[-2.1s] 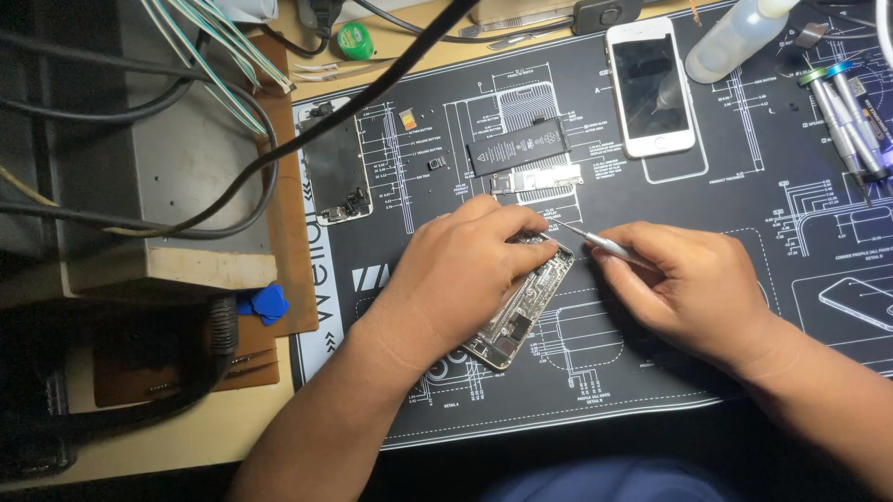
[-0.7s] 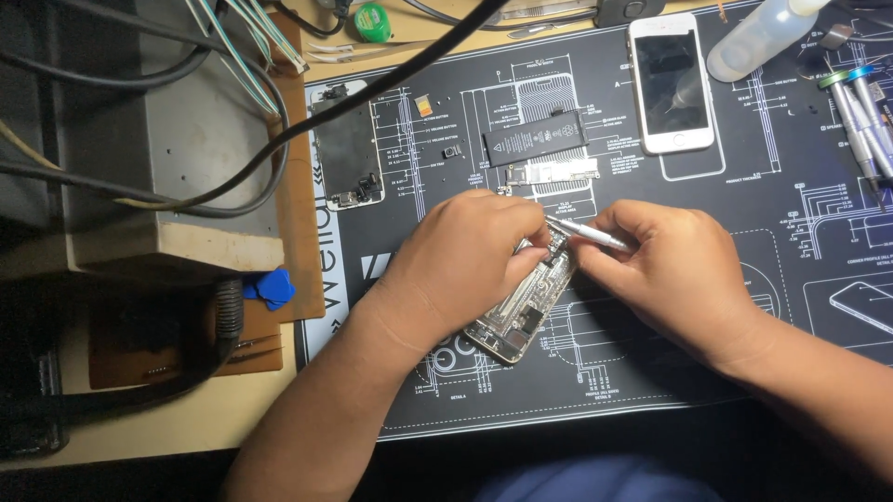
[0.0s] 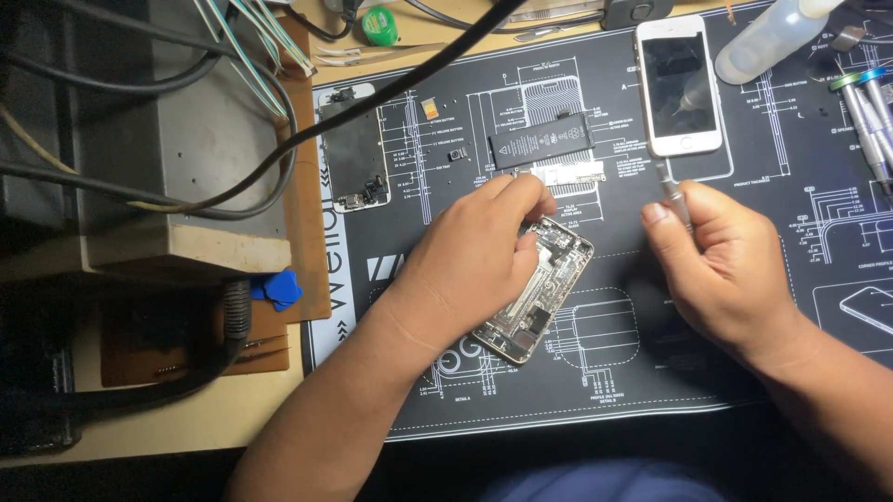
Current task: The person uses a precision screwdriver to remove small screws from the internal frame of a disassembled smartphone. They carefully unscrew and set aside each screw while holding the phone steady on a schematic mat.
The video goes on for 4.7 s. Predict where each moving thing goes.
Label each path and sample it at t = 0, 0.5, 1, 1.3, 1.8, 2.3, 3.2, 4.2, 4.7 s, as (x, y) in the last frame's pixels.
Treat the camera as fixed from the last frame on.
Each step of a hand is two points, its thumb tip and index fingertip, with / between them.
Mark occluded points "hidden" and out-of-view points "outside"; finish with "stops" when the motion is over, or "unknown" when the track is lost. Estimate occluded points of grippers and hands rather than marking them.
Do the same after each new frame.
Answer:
open metal smartphone chassis: (532, 290) (575, 292) (612, 313) (617, 315) (604, 310) (598, 317) (597, 352) (563, 344) (563, 343)
silver precision screwdriver with red cap: (682, 216) (663, 205) (653, 201) (650, 199) (651, 198) (649, 203) (651, 202) (658, 200) (665, 204)
left hand: (519, 240)/(540, 219) (517, 244)/(561, 215) (549, 232)/(574, 222) (547, 238)/(579, 216) (570, 235)/(578, 222) (576, 246)/(585, 229) (584, 255)/(600, 251) (588, 259)/(593, 251) (592, 263)/(597, 260)
right hand: (656, 210)/(676, 252) (599, 252)/(666, 239) (613, 259)/(658, 236) (611, 257)/(659, 234) (613, 250)/(660, 235) (617, 247)/(652, 238) (601, 257)/(664, 234) (610, 247)/(668, 240) (611, 265)/(675, 241)

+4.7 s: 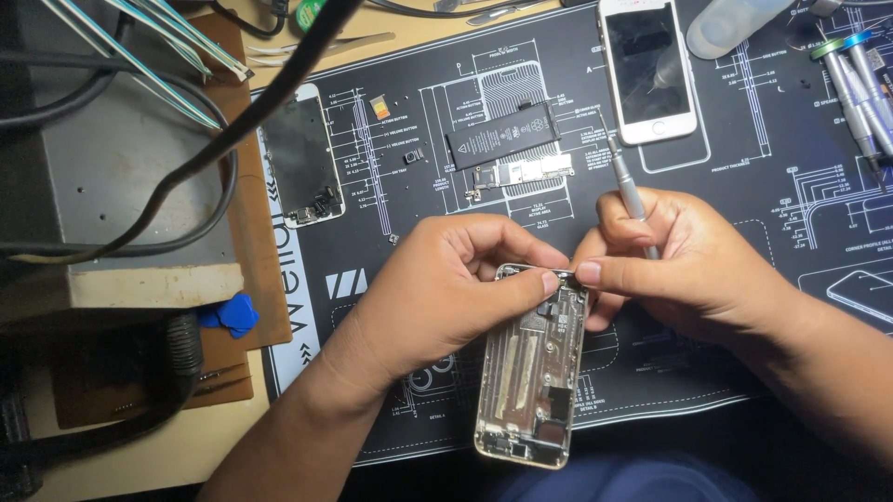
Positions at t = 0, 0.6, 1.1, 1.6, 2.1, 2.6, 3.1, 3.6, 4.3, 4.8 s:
open metal smartphone chassis: (532, 364) (546, 359) (531, 350) (542, 354) (525, 326) (516, 318) (515, 314) (512, 323) stops
silver precision screwdriver with red cap: (635, 205) (642, 198) (653, 190) (655, 189) (721, 170) (680, 144) (630, 154) (607, 211) (594, 234) (593, 216)
left hand: (557, 278)/(563, 272) (555, 270)/(566, 270) (553, 260)/(561, 258) (546, 262)/(565, 255) (530, 250)/(546, 250) (520, 250)/(527, 249) (519, 255)/(526, 246) (506, 263)/(504, 263) (505, 267)/(519, 258) (505, 263)/(516, 253)
right hand: (581, 274)/(648, 245) (575, 265)/(656, 240) (592, 260)/(663, 241) (594, 259)/(667, 240) (724, 203)/(745, 189) (677, 153)/(644, 147) (595, 195)/(618, 83) (574, 233)/(654, 155) (570, 250)/(628, 210) (575, 237)/(618, 179)

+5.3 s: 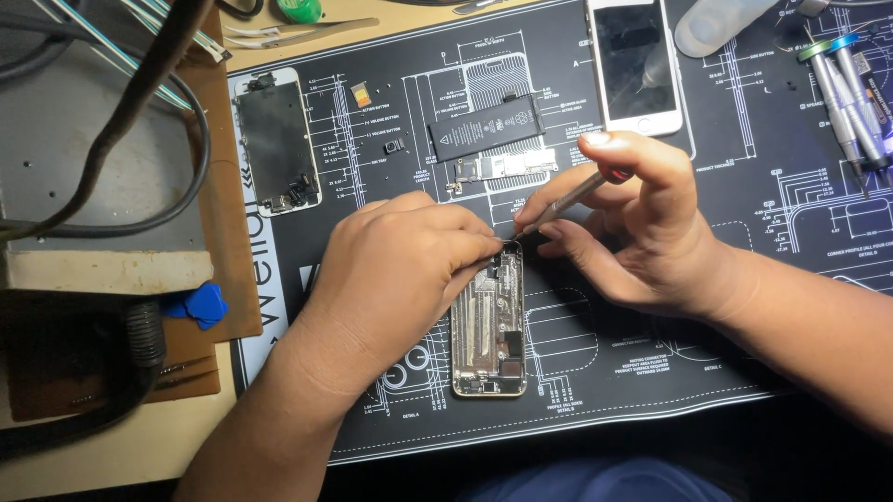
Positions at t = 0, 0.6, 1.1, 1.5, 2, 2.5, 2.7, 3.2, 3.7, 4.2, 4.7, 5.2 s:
silver precision screwdriver with red cap: (571, 198) (573, 199) (577, 195) (581, 197) (555, 223) (558, 181) (557, 179) (557, 180) (560, 179) (562, 180) (566, 179) (569, 180)
left hand: (485, 256)/(497, 247) (477, 256)/(484, 253) (461, 269)/(474, 262) (456, 269)/(475, 255) (463, 268)/(479, 252) (464, 261)/(486, 244) (500, 257)/(489, 242) (498, 264)/(493, 248) (494, 256)/(499, 250) (498, 264)/(493, 251) stops
right hand: (552, 231)/(593, 150) (551, 230)/(594, 145) (550, 226)/(599, 140) (553, 231)/(607, 150) (548, 244)/(574, 191) (541, 222)/(562, 127) (541, 221)/(561, 124) (541, 222)/(564, 123) (542, 222)/(564, 122) (545, 222)/(574, 126) (546, 222)/(579, 126) (547, 221)/(581, 125)

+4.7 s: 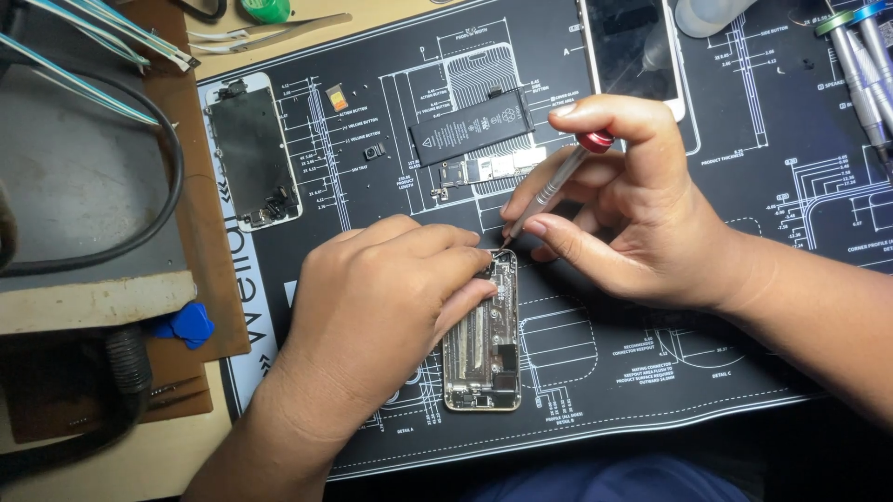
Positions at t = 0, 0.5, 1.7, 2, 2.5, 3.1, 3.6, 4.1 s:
silver precision screwdriver with red cap: (553, 187) (555, 188) (561, 184) (562, 183) (563, 180) (567, 194) (550, 169) (549, 164)
right hand: (534, 231)/(563, 129) (535, 231)/(565, 129) (541, 228)/(571, 125) (542, 230)/(571, 127) (537, 227)/(573, 129) (541, 241)/(575, 136) (527, 213)/(559, 58) (530, 206)/(555, 55)

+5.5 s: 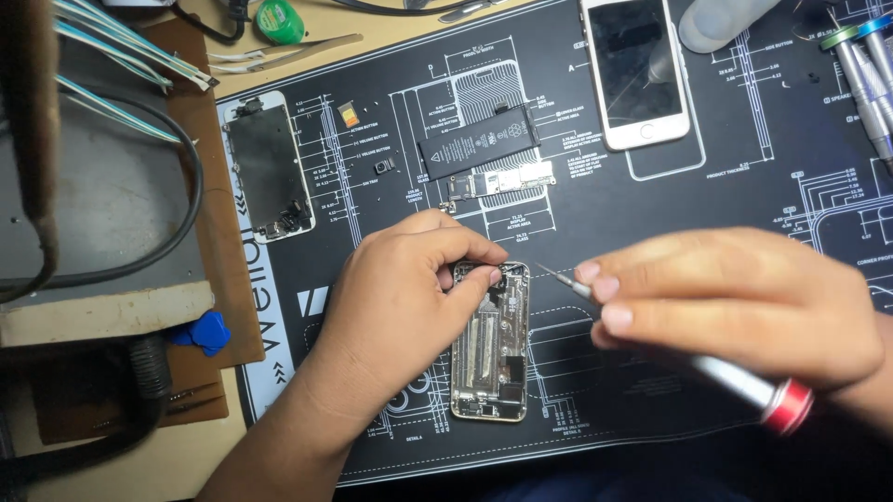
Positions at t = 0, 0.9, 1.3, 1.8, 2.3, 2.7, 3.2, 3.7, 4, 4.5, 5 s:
silver precision screwdriver with red cap: (677, 347) (593, 353) (593, 351) (594, 351) (592, 347) (648, 329) (634, 228) (615, 234) (605, 238) (586, 201) (588, 203)
left hand: (492, 272)/(504, 264) (490, 272)/(507, 269) (486, 269)/(512, 272) (489, 269)/(509, 271) (484, 273)/(498, 273) (489, 269)/(497, 268) (496, 286)/(483, 294) (488, 296)/(498, 292) (485, 291)/(499, 284) (493, 274)/(490, 286) (494, 281)/(476, 283)
right hand: (645, 342)/(613, 311) (569, 355)/(550, 342) (568, 362)/(534, 335) (578, 371)/(532, 328) (577, 360)/(541, 338) (618, 312)/(581, 299) (588, 242)/(573, 244) (573, 251)/(555, 247) (568, 252)/(555, 252) (557, 219)/(547, 230) (558, 220)/(547, 234)

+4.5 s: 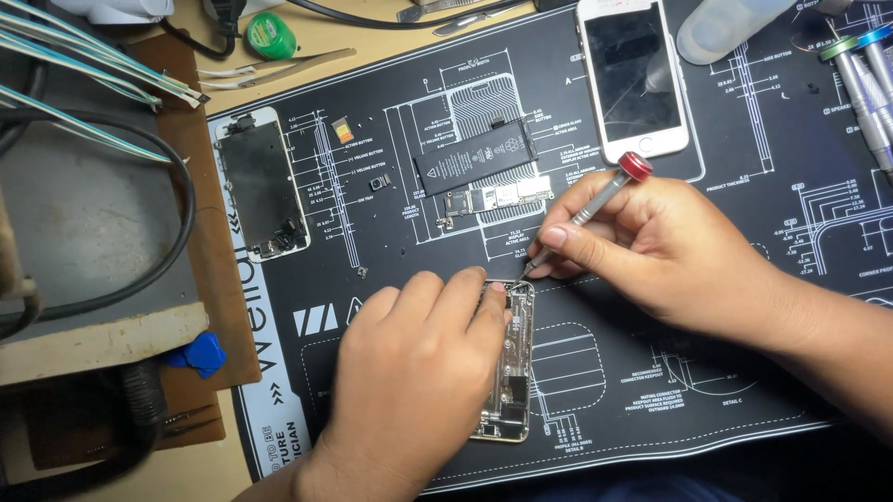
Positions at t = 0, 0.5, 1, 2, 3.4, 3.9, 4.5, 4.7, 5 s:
silver precision screwdriver with red cap: (582, 218) (584, 219) (583, 219) (583, 217) (583, 216) (584, 217) (672, 315) (609, 279) (589, 278)
left hand: (489, 293)/(485, 305) (490, 299)/(472, 301) (491, 297)/(500, 288) (490, 295)/(498, 291) (496, 301)/(492, 295) (494, 296)/(492, 295) (492, 305)/(489, 303) (496, 315)/(491, 300) (513, 327)/(480, 312)
right hand: (553, 236)/(542, 247) (553, 237)/(543, 251) (555, 238)/(543, 246) (554, 234)/(544, 247) (556, 233)/(543, 245) (560, 236)/(546, 242) (677, 363)/(590, 320) (545, 297)/(532, 275) (522, 297)/(522, 282)

